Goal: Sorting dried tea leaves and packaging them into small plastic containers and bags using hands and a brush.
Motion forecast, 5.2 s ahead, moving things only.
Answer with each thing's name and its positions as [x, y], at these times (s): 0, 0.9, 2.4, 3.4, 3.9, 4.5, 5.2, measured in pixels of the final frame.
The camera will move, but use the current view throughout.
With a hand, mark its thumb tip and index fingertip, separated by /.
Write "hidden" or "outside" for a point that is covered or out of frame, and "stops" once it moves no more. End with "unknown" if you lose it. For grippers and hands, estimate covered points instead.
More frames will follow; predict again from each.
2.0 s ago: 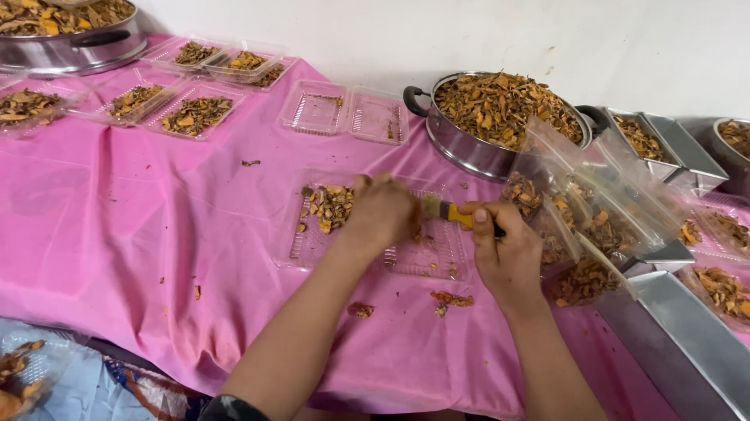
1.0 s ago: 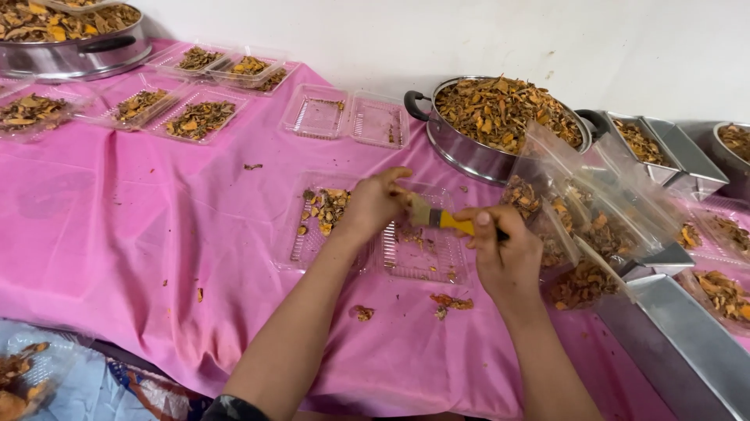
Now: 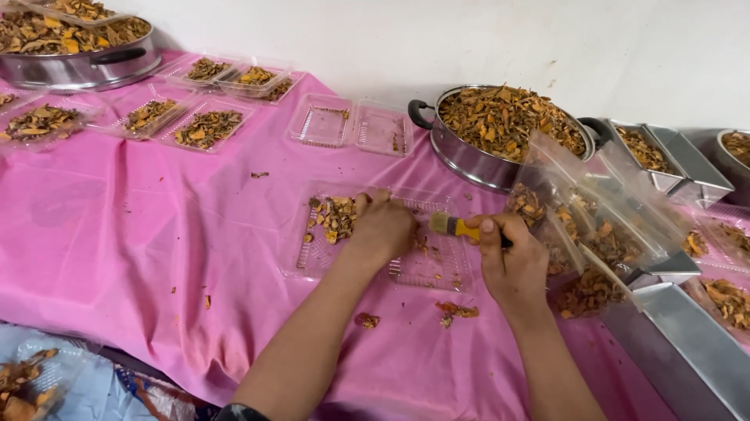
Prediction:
yellow-handled brush: [466, 229] [453, 237] [465, 223] [464, 218] [464, 218] [457, 225] [460, 224]
left hand: [408, 246]/[405, 241] [418, 209]/[419, 175] [421, 226]/[423, 213] [417, 204]/[419, 175] [367, 187]/[373, 175] [396, 226]/[394, 224] [391, 216]/[390, 219]
right hand: [487, 217]/[470, 223] [467, 231]/[460, 236] [491, 224]/[477, 230] [491, 226]/[480, 227] [481, 219]/[473, 223] [470, 224]/[460, 224] [474, 220]/[463, 223]

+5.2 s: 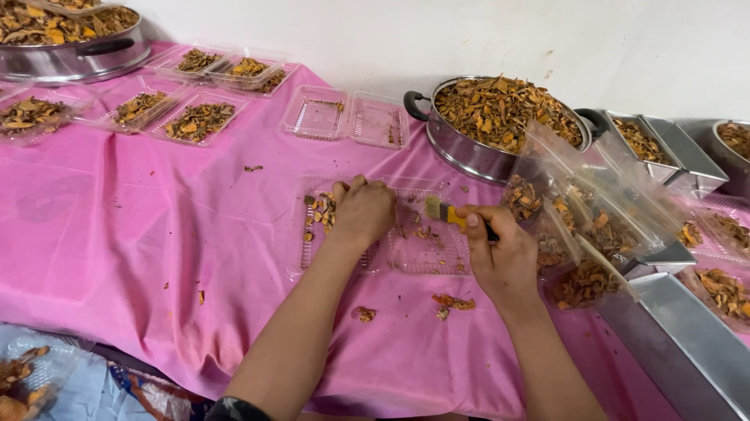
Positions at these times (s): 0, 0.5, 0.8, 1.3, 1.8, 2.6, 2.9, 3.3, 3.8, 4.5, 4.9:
handful of dried tea leaves: [323, 212] [323, 212] [323, 212] [323, 212] [323, 212] [323, 212] [323, 212] [349, 221] stops
left hand: [387, 211]/[387, 214] [386, 211]/[385, 214] [393, 211]/[391, 211] [406, 188]/[406, 189] [360, 165]/[358, 162] [315, 187]/[314, 182] [306, 189]/[305, 186] [318, 198]/[314, 188] [323, 200]/[322, 198] [332, 169]/[334, 167] [323, 186]/[315, 172]

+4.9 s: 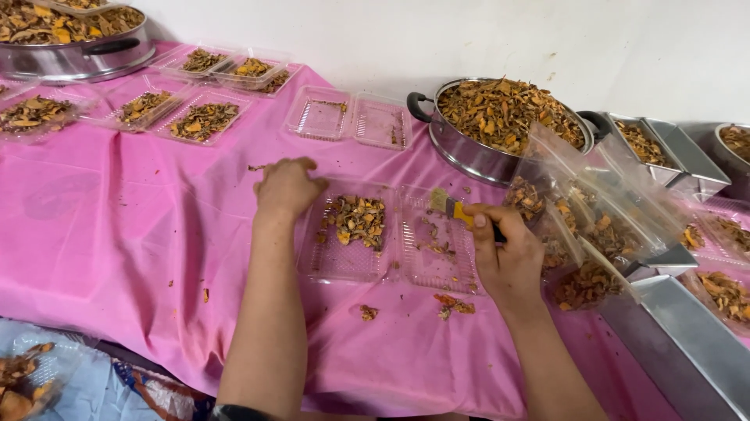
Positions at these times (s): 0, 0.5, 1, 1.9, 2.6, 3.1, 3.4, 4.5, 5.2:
yellow-handled brush: [464, 214] [469, 197] [460, 207] [466, 215] [477, 233] stops
clear plastic clamshell container: [396, 235] [390, 204] [393, 216] [394, 216] [403, 223] stops
handful of dried tea leaves: [355, 220] [346, 195] [356, 204] [356, 204] [368, 210] stops
left hand: [327, 185]/[319, 171] [310, 183]/[297, 177] [320, 180]/[313, 177] [321, 183]/[314, 181] [340, 188]/[327, 190] [331, 184]/[327, 190] [330, 184]/[325, 190] [370, 162]/[351, 142] [387, 174]/[393, 162]
right hand: [482, 212]/[471, 213] [487, 205]/[481, 202] [468, 218]/[461, 210] [469, 243]/[462, 225] [390, 216]/[386, 192] [728, 300]/[730, 302] [674, 347]/[673, 326] unknown

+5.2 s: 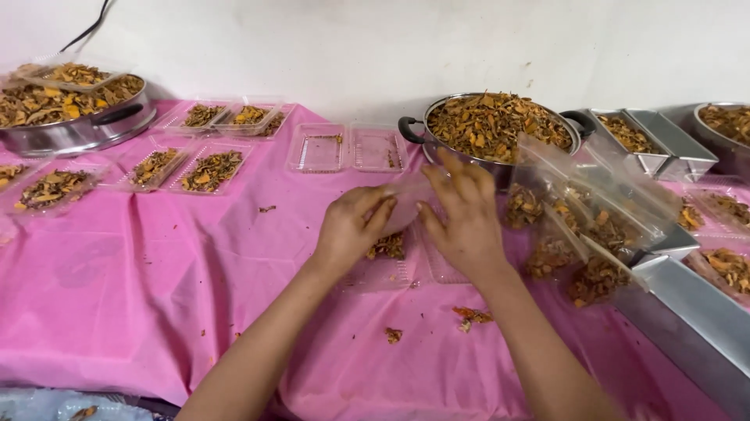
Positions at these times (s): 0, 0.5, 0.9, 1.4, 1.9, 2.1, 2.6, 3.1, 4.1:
clear zip bag: [407, 201] [385, 209] [383, 210] [390, 212] [393, 204] [399, 200] [390, 199] [387, 182] [381, 196]
left hand: [393, 202]/[397, 191] [367, 202]/[373, 187] [361, 204]/[371, 189] [380, 216]/[385, 197] [382, 219]/[383, 205] [380, 222]/[379, 209] [368, 224]/[372, 199] [358, 215]/[358, 192] [375, 225]/[383, 206]
right hand: [422, 200]/[424, 167] [400, 192]/[398, 173] [399, 198]/[399, 184] [400, 203]/[400, 196] [386, 208]/[386, 213] [380, 212]/[378, 213] [374, 220]/[370, 220] [374, 212]/[366, 209] [392, 222]/[394, 217]

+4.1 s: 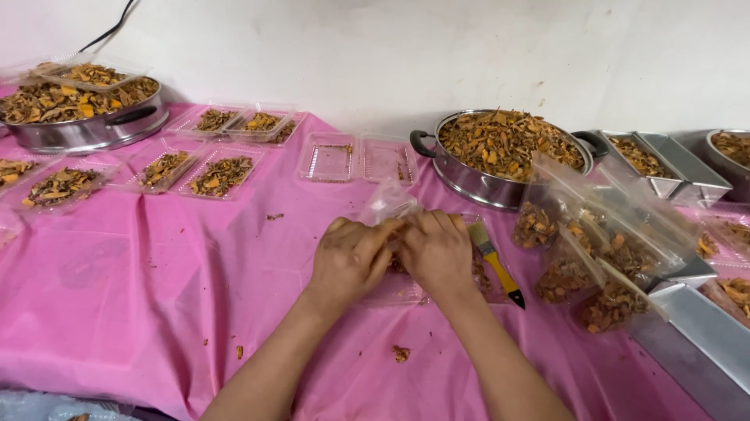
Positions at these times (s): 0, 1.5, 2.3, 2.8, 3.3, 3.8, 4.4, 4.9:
clear zip bag: [394, 210] [411, 246] [424, 239] [403, 247] [395, 242] [339, 250] [344, 237] [342, 233]
handful of dried tea leaves: [396, 257] [396, 257] [396, 257] [390, 253] [385, 249] [380, 245] [380, 261] [398, 239]
left hand: [388, 240]/[397, 221] [404, 301]/[394, 222] [406, 292]/[382, 212] [423, 301]/[396, 212] [405, 271]/[386, 204] [372, 247]/[355, 230] [373, 249]/[348, 199] [373, 262]/[347, 201]
right hand: [402, 237]/[405, 231] [430, 252]/[419, 247] [434, 252]/[436, 238] [405, 252]/[399, 258] [432, 241]/[409, 234] [370, 262]/[375, 234] [377, 280]/[372, 262] [391, 236]/[384, 213]

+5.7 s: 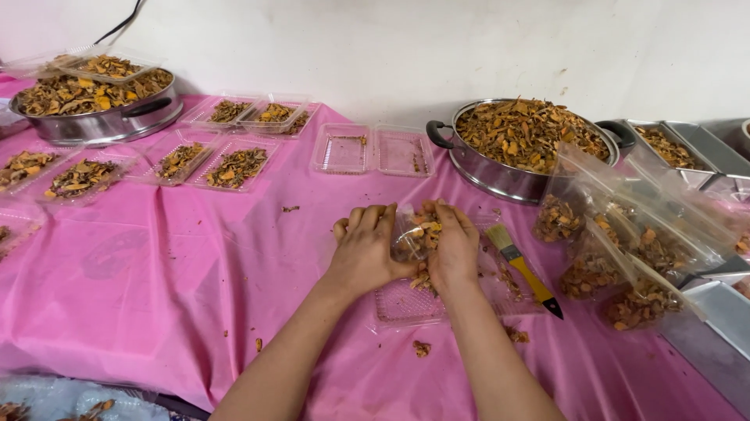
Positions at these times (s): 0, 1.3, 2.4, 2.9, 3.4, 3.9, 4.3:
clear zip bag: [393, 240] [396, 247] [374, 226] [356, 251] [350, 282] [390, 246] [473, 286]
handful of dried tea leaves: [427, 233] [424, 231] [383, 206] [365, 236] [356, 282] [393, 246] [481, 287]
left hand: [421, 270]/[392, 209] [422, 261]/[403, 215] [396, 240]/[379, 186] [351, 212]/[390, 204] [368, 243]/[399, 224] [377, 269]/[391, 230] [364, 234]/[392, 224]
right hand: [440, 201]/[432, 202] [478, 187]/[436, 173] [514, 176]/[465, 162] [383, 231]/[395, 192] [357, 270]/[367, 260] [404, 220]/[405, 225] [522, 236]/[515, 251]

